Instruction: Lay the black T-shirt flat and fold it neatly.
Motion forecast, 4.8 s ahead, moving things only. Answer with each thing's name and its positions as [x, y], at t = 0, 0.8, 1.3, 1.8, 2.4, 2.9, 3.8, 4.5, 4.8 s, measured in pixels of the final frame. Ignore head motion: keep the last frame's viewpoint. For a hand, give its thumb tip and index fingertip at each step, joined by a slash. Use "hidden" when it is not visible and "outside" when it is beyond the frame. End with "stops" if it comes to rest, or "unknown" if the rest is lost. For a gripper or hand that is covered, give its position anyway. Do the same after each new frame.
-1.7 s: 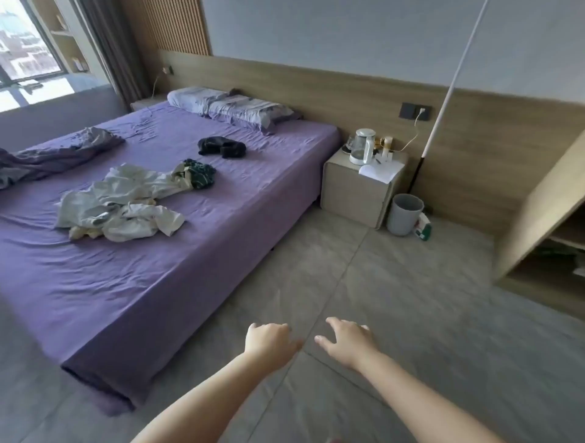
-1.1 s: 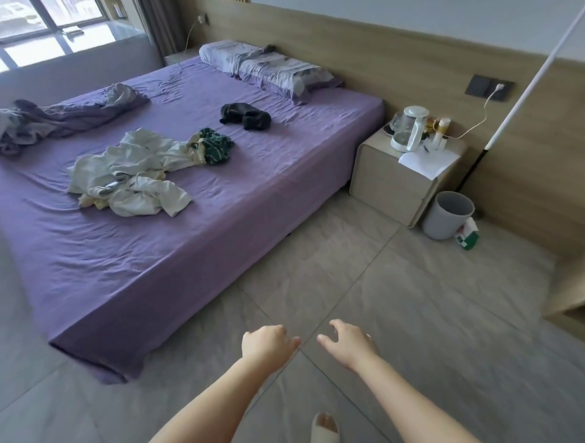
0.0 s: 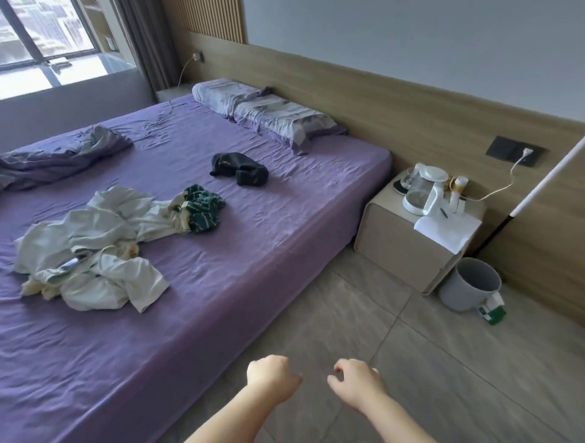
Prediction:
left hand: [298, 371]/[284, 374] [326, 260]/[316, 271] [295, 226]/[287, 236] [271, 210]/[263, 220] [277, 186]/[273, 198] [266, 163]/[263, 175] [259, 148]/[257, 157] [228, 160]/[219, 167] [224, 162]/[220, 170]
right hand: [328, 372]/[333, 366] [341, 256]/[342, 259] [312, 220]/[315, 223] [288, 201]/[291, 204] [290, 178]/[291, 181] [278, 165]/[278, 167] [261, 147]/[260, 149] [233, 153]/[230, 152] [227, 159]/[221, 156]

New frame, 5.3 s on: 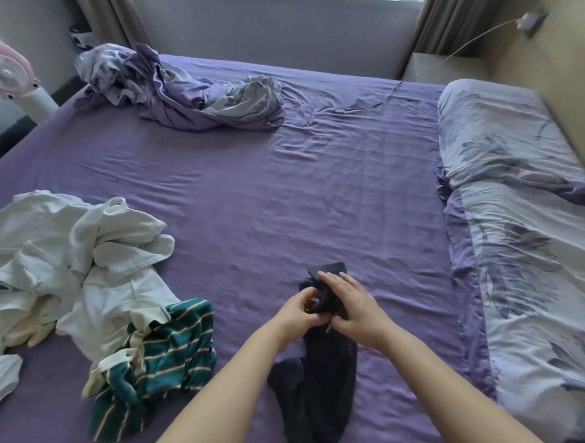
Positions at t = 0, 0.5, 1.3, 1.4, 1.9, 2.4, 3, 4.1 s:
black T-shirt: [324, 361] [320, 409] outside outside outside hidden hidden hidden
left hand: [329, 318]/[328, 304] [350, 366]/[357, 333] unknown
right hand: [335, 317]/[319, 271] [365, 365]/[362, 338] unknown

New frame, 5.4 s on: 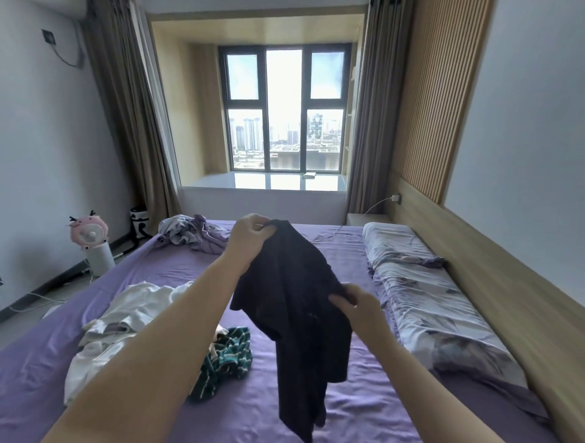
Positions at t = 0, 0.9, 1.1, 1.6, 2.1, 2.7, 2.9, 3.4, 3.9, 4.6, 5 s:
black T-shirt: [295, 315] [304, 399] [300, 385] [302, 366] [304, 388] [302, 383] [305, 380] [306, 385] [304, 394] [303, 410] [305, 406]
left hand: [275, 227]/[275, 223] [278, 322]/[280, 323] [282, 333]/[284, 333] [284, 317]/[285, 319] [302, 389]/[303, 371] [336, 376]/[342, 360] [348, 375]/[348, 357] [351, 379]/[349, 357] [340, 406]/[340, 375] outside/[294, 410] [246, 430]/[248, 415]
right hand: [330, 297]/[331, 293] [338, 341]/[339, 348] [327, 344]/[324, 346] [333, 326]/[333, 328] [312, 380]/[317, 370] [352, 372]/[353, 368] [359, 363]/[363, 362] [360, 380]/[374, 367] [359, 390]/[372, 375] outside/[314, 442] outside

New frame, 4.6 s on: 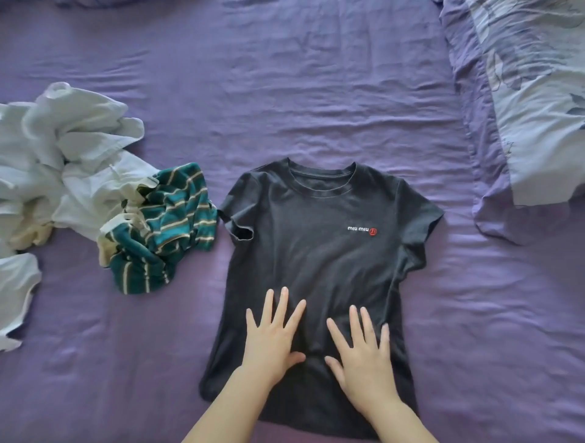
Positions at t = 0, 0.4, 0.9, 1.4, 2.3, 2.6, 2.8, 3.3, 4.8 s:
black T-shirt: [315, 288] [317, 289] [311, 288] [301, 290] [298, 270] [293, 260] [298, 257] [296, 245] [298, 255]
left hand: [304, 351]/[300, 295] [229, 331]/[230, 307] [217, 349]/[222, 328] [183, 354]/[185, 351] [241, 286]/[231, 263] [229, 231]/[211, 207] [241, 227]/[214, 199] [239, 222]/[200, 196] [228, 233]/[230, 214]
right hand: [329, 377]/[336, 332] [284, 364]/[281, 351] [244, 300]/[225, 280] [226, 310]/[227, 280] [240, 252]/[230, 244] [239, 193]/[225, 182] [237, 188]/[222, 178] [234, 179]/[216, 175] [236, 208]/[242, 179]

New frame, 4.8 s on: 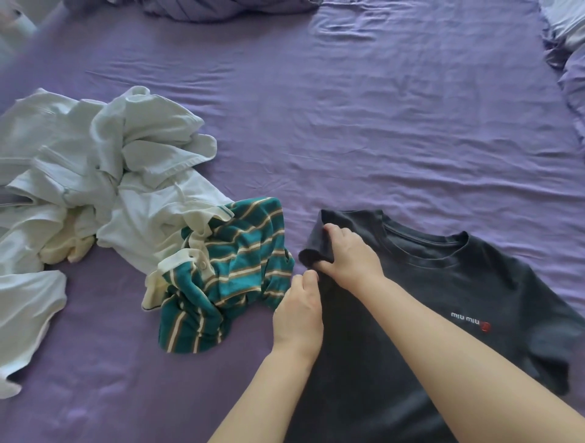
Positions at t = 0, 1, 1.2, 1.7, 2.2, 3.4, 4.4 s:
black T-shirt: [407, 347] [407, 344] [405, 342] [406, 347] [413, 361] [403, 372] [390, 401]
left hand: [306, 294]/[311, 270] [349, 299]/[341, 259] [363, 311]/[339, 266] [471, 366]/[478, 328] [578, 398]/[549, 368] [481, 392]/[483, 348] outside
right hand: [316, 261]/[326, 227] [365, 256]/[350, 228] [348, 268]/[338, 239] [501, 413]/[483, 365] [562, 317]/[547, 295] [502, 369]/[515, 331] outside

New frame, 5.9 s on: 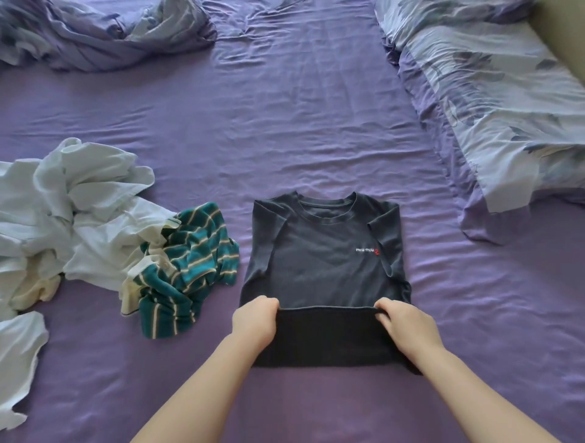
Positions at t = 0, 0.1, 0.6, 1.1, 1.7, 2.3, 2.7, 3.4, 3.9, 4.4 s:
black T-shirt: [326, 288] [330, 281] [335, 249] [333, 234] [328, 231] [328, 231] [328, 236] [330, 287] [304, 341] [301, 322]
left hand: [263, 312]/[275, 309] [262, 287]/[274, 280] [263, 220]/[272, 211] [270, 202]/[275, 185] [335, 226]/[323, 202] [404, 296]/[399, 257] [394, 279]/[397, 273] [341, 346]/[350, 345] [269, 399]/[280, 389] [254, 313]/[236, 313]
right hand: [376, 306]/[375, 305] [375, 286]/[380, 286] [382, 209]/[384, 208] [374, 203]/[375, 191] [345, 223]/[345, 200] [373, 227]/[371, 202] [403, 252]/[381, 243] [408, 340]/[392, 327] [368, 381]/[348, 368] [320, 279]/[315, 266]

